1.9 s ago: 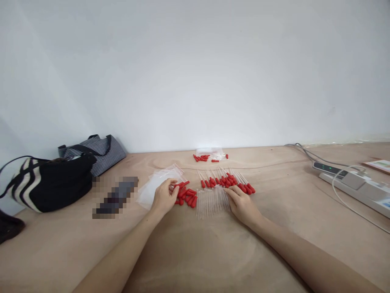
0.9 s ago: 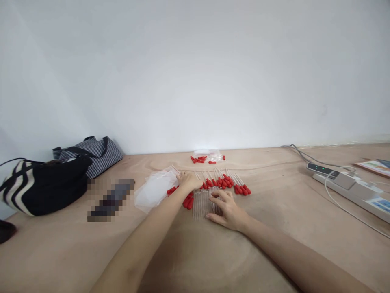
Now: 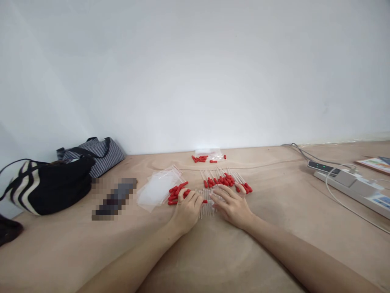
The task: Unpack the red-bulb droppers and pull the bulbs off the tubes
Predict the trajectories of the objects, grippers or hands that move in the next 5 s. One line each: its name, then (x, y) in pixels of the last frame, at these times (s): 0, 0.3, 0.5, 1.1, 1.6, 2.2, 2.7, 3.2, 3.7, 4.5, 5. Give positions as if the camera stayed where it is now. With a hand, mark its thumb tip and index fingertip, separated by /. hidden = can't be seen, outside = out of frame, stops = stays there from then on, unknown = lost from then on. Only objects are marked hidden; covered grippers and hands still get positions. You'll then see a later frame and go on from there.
red rubber bulb: (204, 201) (208, 204) (207, 206) (195, 196) (186, 182) hidden hidden hidden hidden hidden hidden
clear glass dropper tube: (211, 202) (214, 204) (213, 206) (220, 191) (225, 194) hidden hidden hidden hidden hidden hidden
red rubber bulb: (206, 184) (206, 184) (206, 184) (206, 184) (206, 184) (206, 184) (195, 179) (209, 203) (207, 206) (201, 198) (190, 180)
clear glass dropper tube: (203, 175) (203, 175) (203, 175) (203, 175) (203, 175) (203, 176) (200, 172) (214, 203) (212, 205) (217, 198) (228, 193)
left hand: (203, 201)/(202, 203) (207, 204)/(208, 202) (206, 205)/(205, 205) (194, 196)/(196, 196) (189, 183)/(188, 183) (208, 181)/(202, 182) (196, 180)/(195, 184) (205, 204)/(204, 207) (205, 204)/(204, 206) (196, 197)/(198, 199) (194, 183)/(191, 183)
right hand: (215, 203)/(210, 197) (219, 202)/(210, 203) (219, 205)/(209, 206) (230, 197)/(219, 192) (231, 197)/(225, 197) (226, 195)/(222, 195) (230, 191)/(226, 186) (219, 202)/(211, 202) (221, 206)/(206, 203) (225, 200)/(216, 197) (235, 197)/(227, 195)

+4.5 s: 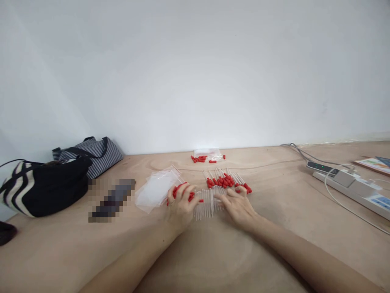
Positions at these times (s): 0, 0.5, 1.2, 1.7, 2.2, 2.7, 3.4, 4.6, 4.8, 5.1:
red rubber bulb: (200, 200) (189, 182) hidden hidden hidden hidden hidden hidden hidden hidden
clear glass dropper tube: (216, 199) (228, 195) hidden hidden hidden hidden hidden hidden hidden hidden
red rubber bulb: (208, 183) (208, 183) (210, 185) (199, 186) (206, 208) (206, 209) (170, 183) hidden hidden hidden
clear glass dropper tube: hidden (206, 175) (208, 176) (204, 176) (213, 206) (212, 209) (233, 190) hidden hidden hidden
red rubber bulb: hidden hidden hidden hidden hidden hidden (209, 184) (211, 185) (204, 184) (192, 180)
clear glass dropper tube: hidden hidden hidden hidden hidden hidden (206, 175) hidden hidden (197, 174)
left hand: (196, 198)/(197, 200) (193, 184)/(190, 184) (213, 177)/(205, 180) (200, 184)/(197, 189) (207, 207)/(205, 206) (202, 206)/(204, 209) (169, 185)/(171, 180) (211, 180)/(207, 181) unknown
right hand: (225, 201)/(216, 198) (235, 198)/(227, 196) (225, 199)/(223, 197) (222, 199)/(220, 187) (217, 206)/(209, 203) (220, 209)/(204, 205) (239, 196)/(232, 192) (232, 194)/(228, 191) (233, 193)/(229, 190) (231, 193)/(227, 186)

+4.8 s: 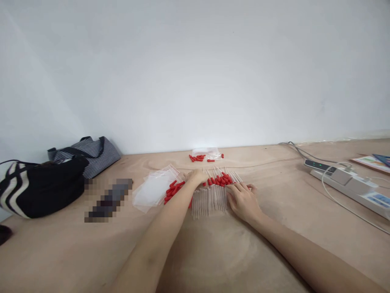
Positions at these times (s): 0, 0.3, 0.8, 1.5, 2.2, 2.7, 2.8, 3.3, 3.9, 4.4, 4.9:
red rubber bulb: (202, 183) (190, 180) (204, 207) (204, 207) (161, 185) (158, 187) (169, 187) hidden hidden hidden hidden
clear glass dropper tube: hidden (194, 173) (211, 206) (209, 208) (229, 187) (228, 197) (227, 199) hidden hidden hidden hidden
red rubber bulb: hidden hidden hidden hidden (209, 182) (209, 182) (209, 182) (211, 182) (189, 178) (203, 202) (203, 205)
clear glass dropper tube: hidden hidden hidden hidden hidden hidden (207, 174) (208, 173) (195, 173) (209, 203) (209, 206)
right hand: (231, 192)/(227, 189) (229, 192)/(225, 185) (213, 207)/(208, 203) (219, 207)/(203, 204) (235, 193)/(230, 193) (230, 194)/(228, 198) (230, 195)/(228, 200) (230, 193)/(227, 195) (231, 189)/(227, 182) (212, 204)/(210, 200) (216, 205)/(207, 204)

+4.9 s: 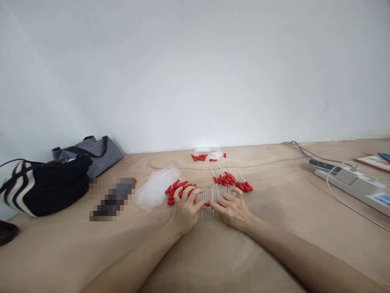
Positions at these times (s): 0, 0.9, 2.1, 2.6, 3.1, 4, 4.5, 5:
red rubber bulb: (207, 204) (164, 179) hidden hidden hidden hidden hidden hidden
clear glass dropper tube: (212, 205) (230, 188) hidden hidden hidden hidden hidden hidden
red rubber bulb: hidden (216, 181) (216, 181) (208, 187) (198, 195) (205, 206) (205, 207) (169, 186)
clear glass dropper tube: hidden (212, 173) hidden hidden (209, 190) (211, 206) (211, 206) (228, 187)
left hand: (207, 203)/(206, 204) (165, 183)/(163, 179) (213, 175)/(212, 177) (228, 170)/(222, 169) (201, 197)/(198, 198) (203, 205)/(204, 205) (199, 203)/(203, 206) (171, 186)/(173, 181)
right hand: (219, 204)/(210, 203) (235, 193)/(227, 190) (244, 183)/(242, 185) (240, 185)/(238, 187) (226, 194)/(223, 183) (220, 206)/(205, 203) (222, 206)/(206, 203) (233, 193)/(224, 188)

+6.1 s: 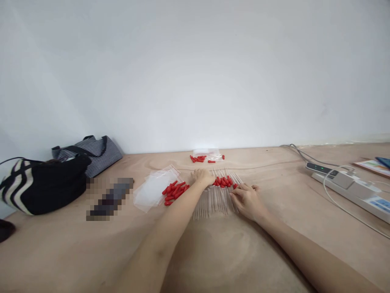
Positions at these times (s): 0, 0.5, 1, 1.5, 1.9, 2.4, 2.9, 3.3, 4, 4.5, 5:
red rubber bulb: (214, 182) (198, 183) (198, 204) (199, 207) (201, 211) (193, 200) (165, 182) (177, 181) hidden hidden hidden
clear glass dropper tube: (212, 173) (201, 166) (206, 203) (207, 207) (208, 211) (221, 190) (229, 195) (226, 200) hidden hidden hidden
clear glass dropper tube: hidden hidden hidden hidden hidden hidden hidden hidden (214, 174) (213, 178) (211, 183)
left hand: (214, 177)/(208, 177) (200, 176)/(200, 181) (202, 205)/(201, 206) (203, 208)/(199, 207) (204, 209)/(199, 210) (193, 200)/(194, 198) (167, 185)/(164, 181) (179, 182)/(179, 180) (202, 175)/(200, 177) (220, 177)/(214, 176) (216, 179)/(213, 179)
right hand: (233, 193)/(233, 199) (232, 193)/(227, 194) (210, 207)/(207, 202) (216, 207)/(212, 209) (217, 208)/(216, 212) (231, 195)/(225, 193) (234, 196)/(230, 197) (229, 199)/(227, 200) (235, 191)/(232, 194) stops

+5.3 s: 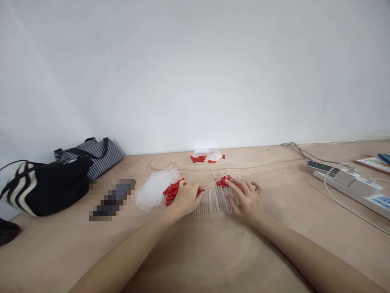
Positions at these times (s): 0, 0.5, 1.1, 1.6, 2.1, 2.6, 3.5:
red rubber bulb: (200, 190) (205, 208) (204, 211) (176, 188) (168, 182) (160, 187) hidden
clear glass dropper tube: (210, 186) (211, 208) (210, 211) (233, 185) (231, 192) (228, 199) hidden
left hand: (203, 191)/(201, 193) (206, 209)/(205, 208) (204, 209)/(204, 210) (178, 189)/(181, 185) (168, 186)/(166, 183) (163, 187)/(158, 190) (214, 178)/(209, 180)
right hand: (228, 194)/(225, 184) (217, 207)/(210, 206) (218, 209)/(204, 205) (240, 191)/(234, 188) (235, 194)/(229, 194) (229, 195)/(228, 196) (231, 193)/(230, 198)

